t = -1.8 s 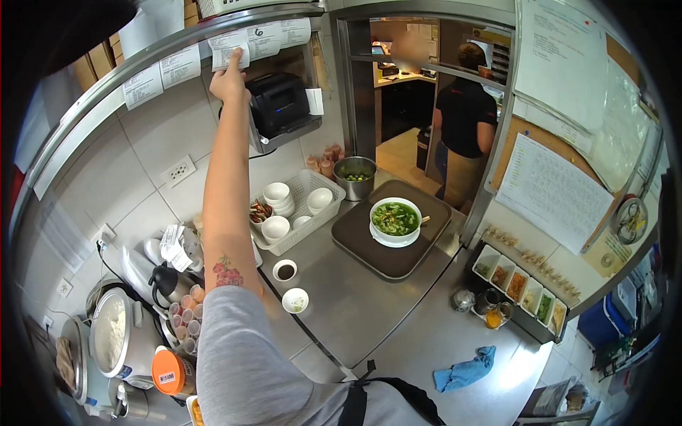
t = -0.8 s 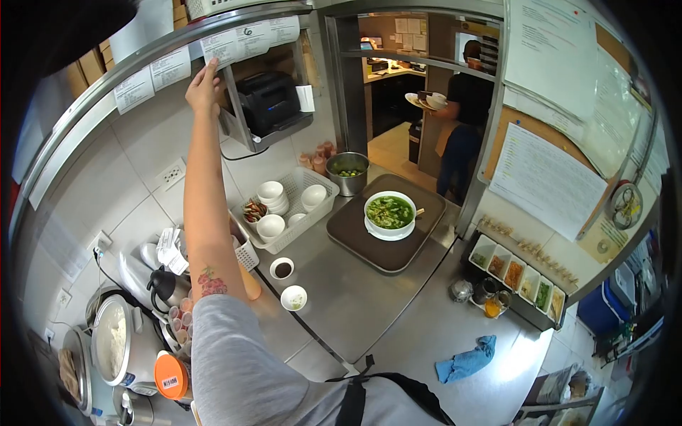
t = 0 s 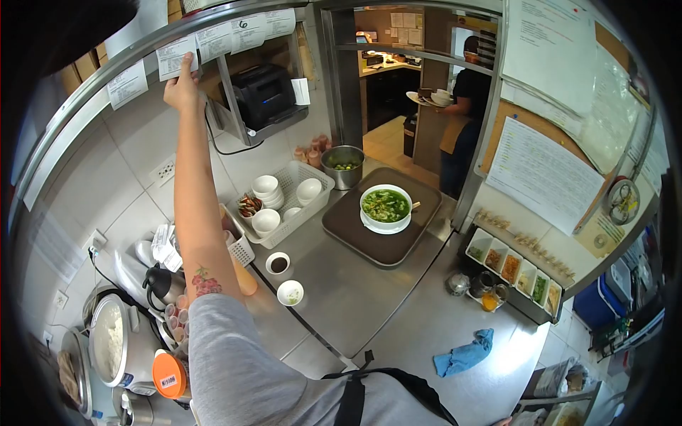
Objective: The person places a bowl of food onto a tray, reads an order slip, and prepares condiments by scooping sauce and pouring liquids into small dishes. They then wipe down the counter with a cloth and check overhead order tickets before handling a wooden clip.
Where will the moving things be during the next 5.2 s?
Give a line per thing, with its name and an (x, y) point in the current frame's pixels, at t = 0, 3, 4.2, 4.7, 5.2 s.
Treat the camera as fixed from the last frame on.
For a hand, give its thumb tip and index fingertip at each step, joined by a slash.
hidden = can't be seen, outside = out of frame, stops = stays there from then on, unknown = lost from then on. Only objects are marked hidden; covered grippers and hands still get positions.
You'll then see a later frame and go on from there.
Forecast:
left hand: (190, 54)/(188, 63) (191, 97)/(178, 100) (408, 305)/(406, 296) (452, 257)/(449, 253) (520, 232)/(520, 228)

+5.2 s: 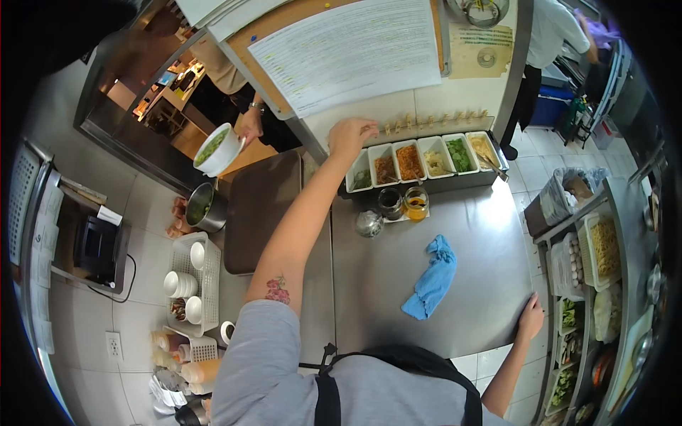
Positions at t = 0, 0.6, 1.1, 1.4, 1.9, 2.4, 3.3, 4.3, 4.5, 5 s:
wooden clothespin: hidden (375, 126) (377, 121) (399, 174) (400, 213) (377, 124) hidden hidden hidden hidden
left hand: (376, 129)/(374, 124) (375, 125)/(373, 119) (370, 119)/(368, 113) (383, 166)/(375, 142) (389, 203)/(389, 173) (372, 126)/(372, 126) (339, 181)/(339, 182) outside (370, 360)/(360, 359) (360, 345)/(356, 344)
right hand: (535, 294)/(535, 297) (535, 293)/(534, 297) (538, 294)/(538, 295) (479, 249)/(486, 232) (404, 226)/(417, 198) (491, 286)/(514, 270) (496, 276)/(507, 264) (537, 296)/(546, 287) (534, 299)/(534, 299) (534, 300)/(534, 299)

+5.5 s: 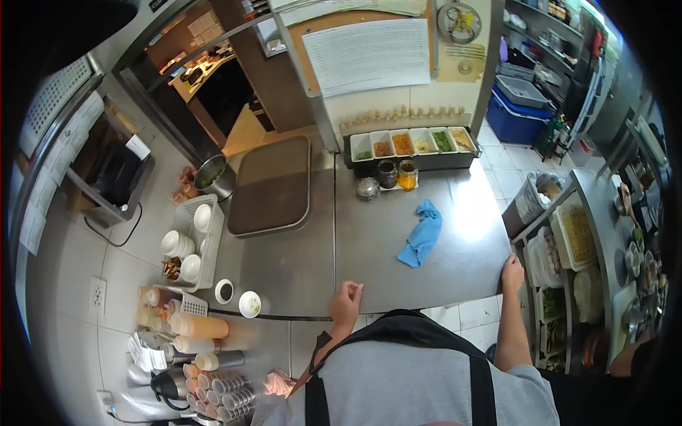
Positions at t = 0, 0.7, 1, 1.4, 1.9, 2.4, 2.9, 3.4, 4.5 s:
left hand: (361, 285)/(355, 288) (357, 286)/(356, 294) (360, 289)/(355, 298) (360, 290)/(355, 299) (360, 289)/(354, 299) (360, 289)/(354, 298) (358, 290)/(353, 299) (356, 292)/(353, 299) (358, 307)/(351, 312)

